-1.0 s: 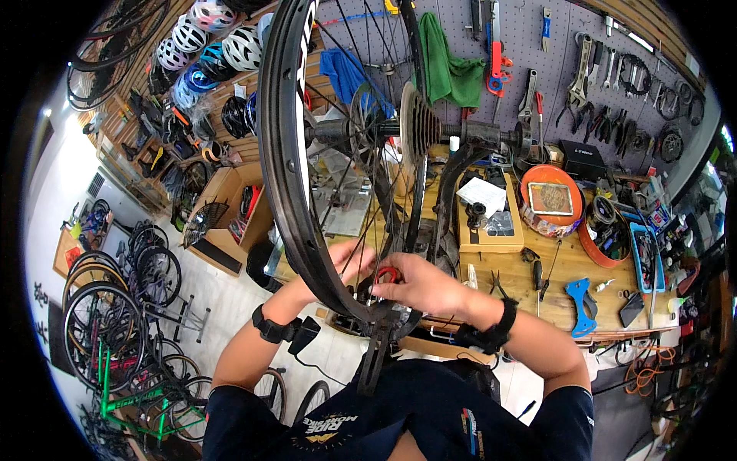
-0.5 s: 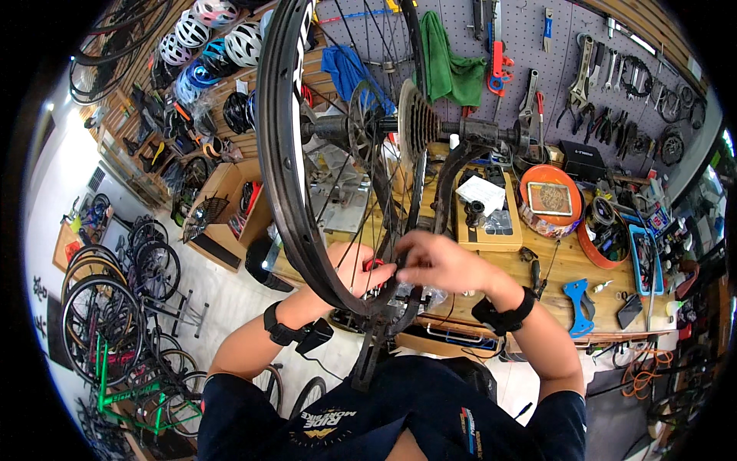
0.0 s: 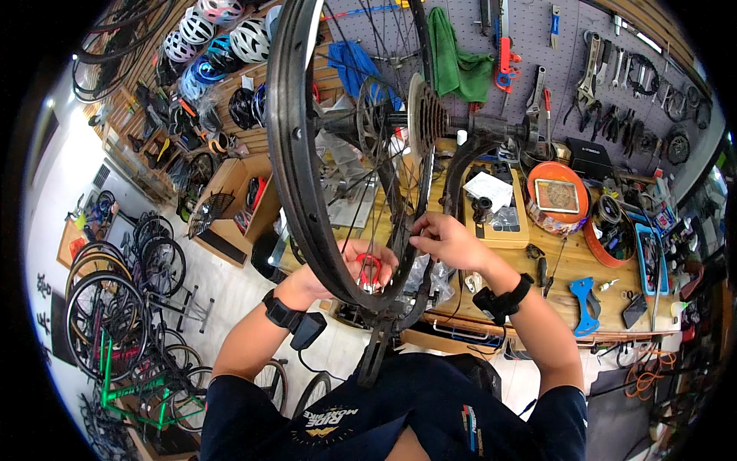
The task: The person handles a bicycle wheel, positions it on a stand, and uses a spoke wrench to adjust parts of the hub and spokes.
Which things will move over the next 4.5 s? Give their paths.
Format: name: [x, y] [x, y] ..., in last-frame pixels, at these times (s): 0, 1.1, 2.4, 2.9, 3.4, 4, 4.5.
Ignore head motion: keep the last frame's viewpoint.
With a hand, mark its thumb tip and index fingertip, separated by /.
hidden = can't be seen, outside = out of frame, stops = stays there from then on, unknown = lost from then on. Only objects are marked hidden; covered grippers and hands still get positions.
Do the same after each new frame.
black bicycle wheel: [351, 136] [349, 155] [347, 153] [349, 149] [353, 148] [350, 149] [346, 157]
red spoke wrench: [368, 269] [418, 240] [386, 271] [382, 261] [382, 270] [388, 258] [403, 242]
left hand: [359, 272]/[396, 260] [369, 218]/[381, 206] [390, 256]/[387, 267] [396, 262]/[391, 267] [376, 268]/[397, 262] [391, 260]/[390, 236] [378, 243]/[388, 212]
right hand: [414, 241]/[418, 236] [420, 231]/[411, 231] [383, 275]/[389, 266] [400, 234]/[406, 237] [398, 237]/[411, 240] [398, 259]/[398, 261] [408, 241]/[409, 252]

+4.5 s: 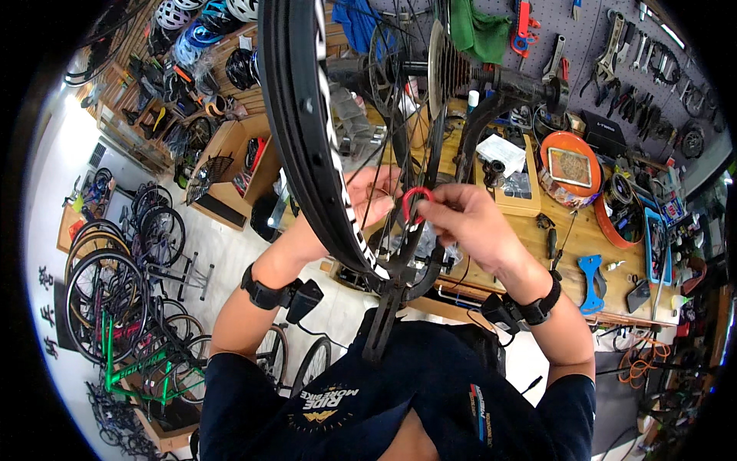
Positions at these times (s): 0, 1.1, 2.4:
red spoke wrench: [415, 203] [398, 223] [390, 233]
left hand: [388, 204]/[399, 169] [399, 215]/[407, 181] [385, 238]/[409, 218]
right hand: [421, 202]/[421, 214] [389, 240]/[391, 230] [408, 200]/[414, 194]

